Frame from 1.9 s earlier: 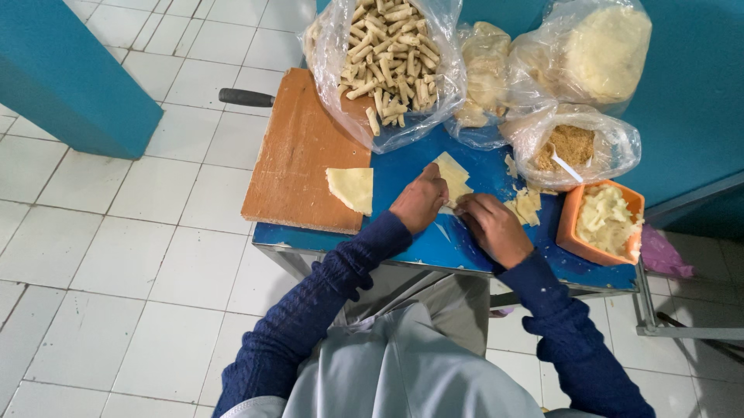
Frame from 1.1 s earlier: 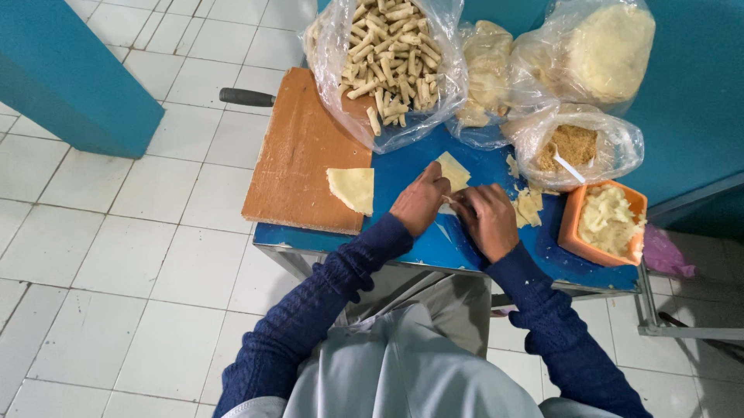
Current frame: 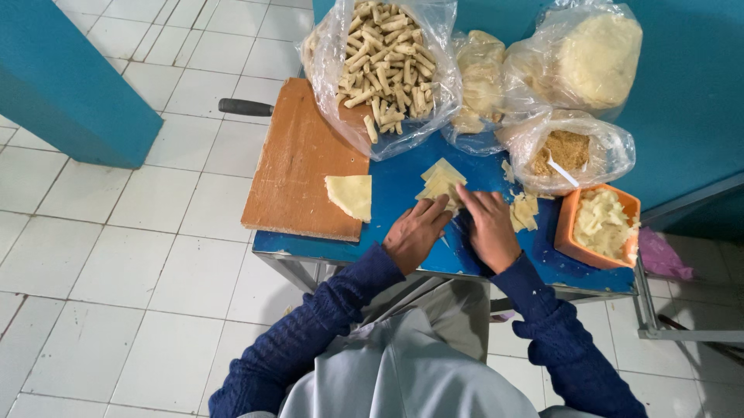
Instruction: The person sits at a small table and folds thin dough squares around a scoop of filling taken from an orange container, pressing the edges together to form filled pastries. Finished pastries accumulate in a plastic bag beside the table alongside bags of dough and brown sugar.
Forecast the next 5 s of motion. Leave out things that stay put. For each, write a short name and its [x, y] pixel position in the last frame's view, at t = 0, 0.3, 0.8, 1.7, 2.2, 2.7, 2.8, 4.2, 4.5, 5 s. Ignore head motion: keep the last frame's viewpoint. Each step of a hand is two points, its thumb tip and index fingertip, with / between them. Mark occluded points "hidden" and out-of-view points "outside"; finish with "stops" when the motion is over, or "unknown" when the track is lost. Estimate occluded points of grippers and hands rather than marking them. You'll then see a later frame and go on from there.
white plastic spoon: [561, 172] [561, 172] [561, 172] [561, 172] [561, 172] [561, 172] [561, 172] [553, 165] [564, 163] [514, 182]
thin dough wrapper: [446, 196] [451, 199] [452, 201] [448, 192] [445, 187] [464, 177] [455, 191] hidden hidden hidden
left hand: [441, 238]/[451, 212] [441, 235]/[451, 214] [441, 234]/[451, 215] [441, 242]/[450, 216] [444, 243]/[454, 216] [443, 222]/[445, 201] [441, 206]/[437, 182] [421, 202]/[419, 198] [429, 204]/[424, 196] [427, 204]/[426, 189]
right hand: [477, 217]/[457, 186] [465, 212]/[466, 202] [473, 217]/[467, 206] [469, 211]/[454, 191] [453, 195]/[448, 184] [476, 179]/[462, 171] [471, 189]/[458, 184] [562, 174]/[563, 172] [576, 174]/[575, 170] [535, 198]/[531, 189]

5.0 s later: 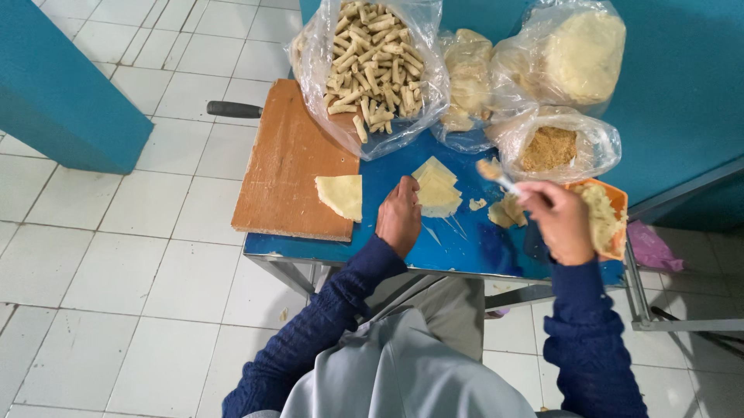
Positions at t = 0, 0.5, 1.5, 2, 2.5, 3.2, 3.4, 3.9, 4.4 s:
white plastic spoon: [502, 180] [455, 198] [556, 163] [548, 170] stops
left hand: [416, 204]/[415, 189] [418, 201]/[416, 183] [430, 219]/[429, 193] [427, 209]/[430, 192] [425, 209]/[433, 195] [433, 201]/[434, 198] [432, 194]/[433, 190] [429, 199]/[429, 198] [428, 192]/[429, 191]
right hand: [523, 196]/[519, 186] [479, 199]/[474, 196] [572, 171]/[570, 170] [467, 206]/[470, 200] [459, 204]/[453, 196] [448, 195]/[450, 189] [447, 197]/[446, 189] [444, 204]/[442, 195] [442, 195]/[440, 187]

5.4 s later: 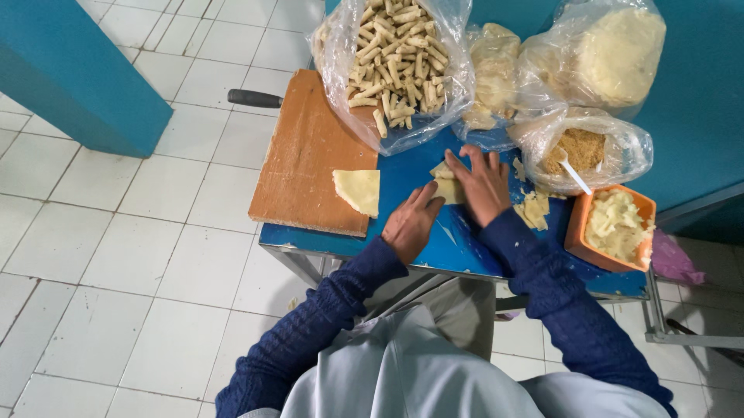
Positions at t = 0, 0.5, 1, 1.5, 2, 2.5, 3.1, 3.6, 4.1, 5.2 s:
white plastic spoon: [572, 173] [572, 173] [572, 173] [575, 168] [563, 166] [568, 181] [458, 231] [469, 231] [567, 161] [559, 174]
thin dough wrapper: [448, 190] [448, 190] [448, 190] [473, 192] [455, 216] [447, 216] stops
left hand: [428, 217]/[441, 200] [432, 211]/[441, 200] [440, 175]/[431, 163] [460, 172]/[462, 160] [439, 201]/[436, 196] [427, 233]/[424, 202] [424, 234]/[418, 224] [434, 235]/[426, 225] [436, 249]/[436, 228] [436, 231]/[436, 225]
right hand: [467, 177]/[447, 153] [463, 167]/[462, 131] [567, 121]/[564, 114] [581, 178]/[583, 173] [575, 169]/[571, 166] [582, 194]/[576, 186] [476, 241]/[472, 231] [497, 243]/[492, 232] [579, 165]/[580, 158] [454, 228]/[453, 221]

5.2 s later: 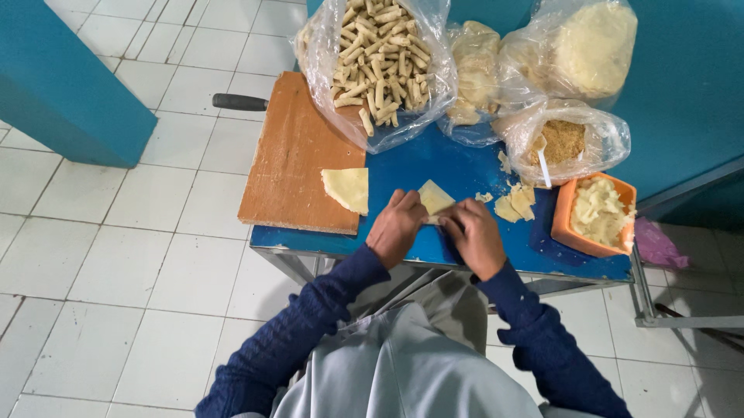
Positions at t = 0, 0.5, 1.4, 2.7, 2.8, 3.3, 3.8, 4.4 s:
white plastic spoon: [543, 161] [543, 161] [543, 161] [543, 161] [543, 161] [546, 153] [547, 159] [558, 159]
thin dough wrapper: [435, 210] [432, 213] [430, 209] [416, 104] hidden hidden hidden hidden
thin dough wrapper: hidden hidden hidden [434, 200] [434, 200] [434, 200] [465, 213] [432, 222]
left hand: [425, 223]/[425, 218] [425, 225]/[424, 216] [424, 214]/[425, 206] [414, 231]/[423, 212] [417, 222]/[420, 205] [423, 199]/[417, 191] [456, 203]/[449, 201] [417, 226]/[416, 207]
right hand: [443, 220]/[442, 213] [436, 221]/[437, 213] [439, 216]/[438, 207] [434, 126]/[434, 99] [458, 105]/[460, 81] [549, 166]/[553, 156] [555, 164]/[551, 154] [569, 171]/[566, 160]

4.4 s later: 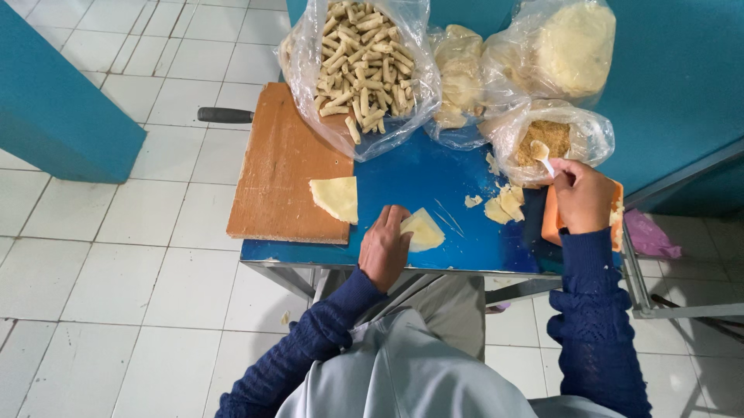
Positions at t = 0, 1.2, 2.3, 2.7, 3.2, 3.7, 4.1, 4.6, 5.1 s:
white plastic spoon: [545, 160] [436, 239] [549, 149] [549, 159] stops
left hand: [406, 235]/[405, 215] [401, 238]/[401, 217] [415, 255]/[414, 225] [411, 242]/[413, 225] [415, 253]/[416, 238] [414, 233]/[414, 229] [410, 232]/[411, 229] [407, 230]/[410, 225] [399, 258]/[413, 236]
right hand: [557, 172]/[554, 161] [464, 252]/[444, 234] [533, 185]/[526, 166] [454, 259]/[445, 246] [429, 246]/[428, 236] [427, 235]/[423, 229] [421, 237]/[423, 231] [435, 247]/[424, 223] [426, 217]/[411, 198]

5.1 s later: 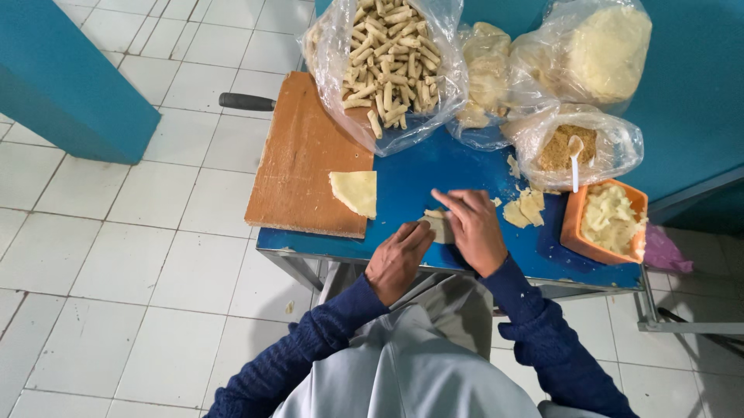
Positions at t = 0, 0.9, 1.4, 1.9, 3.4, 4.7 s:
white plastic spoon: [575, 163] [575, 158] [572, 157] [568, 154] [512, 216] [557, 166]
thin dough wrapper: [439, 231] [439, 231] [459, 226] [443, 231] [442, 232] [435, 229]
left hand: [417, 255]/[433, 234] [423, 228]/[418, 219] [455, 221]/[452, 218] [427, 228]/[424, 218] [428, 245]/[430, 224] [430, 246]/[432, 232]
right hand: [447, 215]/[433, 195] [583, 152]/[585, 148] [576, 174]/[576, 164] [574, 176]/[575, 162] [537, 241]/[528, 223] [446, 239]/[445, 229]

